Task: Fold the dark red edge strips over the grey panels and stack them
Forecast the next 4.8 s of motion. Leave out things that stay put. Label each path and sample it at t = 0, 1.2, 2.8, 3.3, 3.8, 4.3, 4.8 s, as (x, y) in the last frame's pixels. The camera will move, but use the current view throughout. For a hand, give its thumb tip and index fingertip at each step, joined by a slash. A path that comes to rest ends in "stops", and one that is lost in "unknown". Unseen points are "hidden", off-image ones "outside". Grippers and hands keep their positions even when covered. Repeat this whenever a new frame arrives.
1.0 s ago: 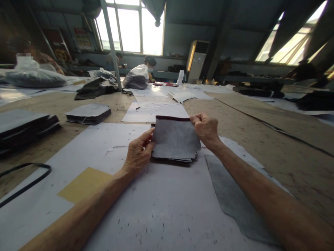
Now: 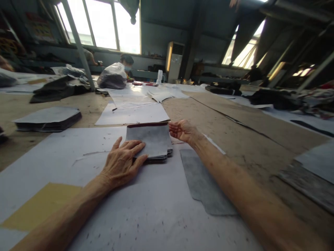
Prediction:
grey panel with dark red edge: (206, 182) (217, 174) (238, 178) outside (172, 228) (181, 241) (182, 245)
left hand: (149, 155)/(149, 145) (171, 192)/(185, 182) (189, 188)/(194, 178) (186, 181)/(181, 167) (155, 215)/(162, 201) (155, 209)/(171, 204) (160, 207)/(173, 210)
right hand: (173, 116)/(172, 117) (236, 200)/(223, 191) (241, 152)/(240, 155) outside/(326, 207) (190, 248)/(184, 243) (218, 185)/(214, 187) (189, 196)/(179, 201)

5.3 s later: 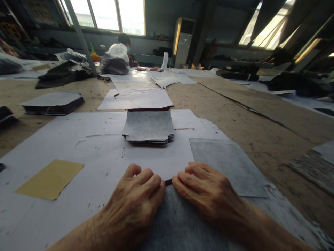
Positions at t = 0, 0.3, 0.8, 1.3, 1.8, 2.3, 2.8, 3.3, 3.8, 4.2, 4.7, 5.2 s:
grey panel with dark red edge: (172, 223) (175, 225) (188, 222) (190, 215) (189, 213) (187, 215) (188, 220) (182, 222) (168, 225) (155, 223) (143, 228) (136, 219)
left hand: (158, 190)/(170, 189) (150, 193)/(169, 188) (174, 182)/(181, 184) (178, 186)/(190, 185) (174, 191)/(192, 182) (174, 199)/(194, 180) (173, 198)/(194, 184) (161, 184)/(173, 171) (140, 186)/(160, 186) (144, 193)/(154, 199) (126, 194)/(145, 186) (116, 196)/(139, 190)
right hand: (184, 188)/(173, 185) (183, 187)/(175, 185) (202, 187)/(187, 180) (215, 192)/(195, 182) (214, 191)/(195, 179) (215, 182)/(202, 176) (210, 189)/(195, 179) (214, 192)/(194, 180) (220, 177)/(209, 172) (170, 193)/(156, 192) (167, 195)/(151, 187) (153, 191)/(144, 189)

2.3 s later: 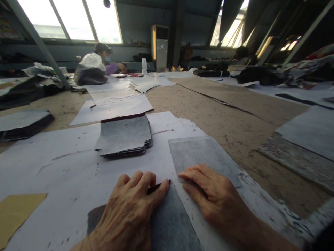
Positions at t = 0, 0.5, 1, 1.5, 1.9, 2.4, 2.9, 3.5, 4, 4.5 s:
grey panel with dark red edge: (164, 224) (165, 229) (156, 235) (138, 243) (126, 245) outside (102, 247) (118, 230) (114, 228) (118, 231)
left hand: (152, 208)/(171, 184) (150, 208)/(170, 188) (132, 197)/(144, 180) (108, 206)/(132, 200) (113, 212)/(127, 216) (91, 219)/(114, 204) (78, 225)/(105, 211) (95, 229)/(100, 232) (88, 228)/(104, 221) (91, 228)/(106, 221)
right hand: (189, 182)/(177, 178) (185, 189)/(171, 182) (189, 192)/(170, 184) (191, 176)/(182, 172) (141, 205)/(128, 207) (137, 209)/(121, 203) (122, 208)/(116, 207) (138, 198)/(123, 191) (129, 204)/(113, 190) (134, 207)/(117, 194)

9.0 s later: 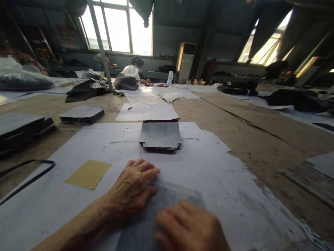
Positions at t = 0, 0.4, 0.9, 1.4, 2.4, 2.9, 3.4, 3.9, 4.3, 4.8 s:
grey panel with dark red edge: (159, 213) (165, 222) (164, 230) (158, 230) (151, 218) (153, 217) (152, 216) (152, 218) (151, 223) (165, 224)
left hand: (154, 186)/(162, 175) (157, 182)/(171, 181) (155, 190)/(171, 189) (158, 190)/(168, 192) (141, 181)/(156, 183) (134, 190)/(137, 198) (131, 191)/(127, 199) (131, 191)/(126, 198) (132, 190)/(124, 200) (155, 184)/(160, 180)

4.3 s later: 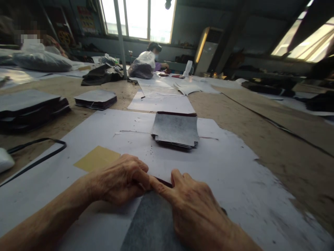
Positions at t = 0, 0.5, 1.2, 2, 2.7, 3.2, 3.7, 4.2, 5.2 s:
grey panel with dark red edge: (157, 223) (186, 236) (214, 247) (217, 244) (227, 244) (214, 248) (208, 235) (210, 233) (179, 128)
left hand: (141, 188)/(131, 197) (169, 187)/(175, 183) (211, 215)/(227, 218) (220, 227)/(231, 219) (231, 227)/(241, 224) (208, 220)/(218, 223) (201, 218)/(219, 207) (206, 205)/(199, 211) (136, 119)/(136, 116)
right hand: (182, 202)/(151, 179) outside/(247, 242) (253, 246)/(228, 222) (252, 244)/(229, 221) (257, 244)/(236, 214) (254, 247)/(229, 218) (229, 215)/(227, 221) (231, 210)/(226, 223) (200, 126)/(197, 125)

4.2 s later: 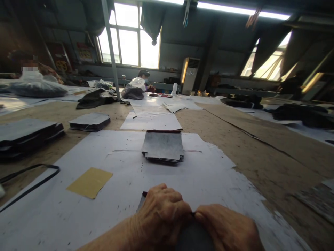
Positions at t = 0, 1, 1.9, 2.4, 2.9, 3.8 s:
grey panel with dark red edge: (190, 237) (165, 144) (166, 147) (170, 141) (180, 132) (165, 145)
left hand: (187, 211)/(183, 219) (127, 140)/(127, 136) (152, 156)/(150, 146) (150, 155)/(148, 146) (150, 155)/(149, 148) (147, 156)/(150, 150)
right hand: (206, 213)/(204, 226) (182, 141)/(180, 141) (178, 136)/(179, 138) (190, 123)/(189, 128) (188, 121)/(186, 124) (177, 138)/(178, 140)

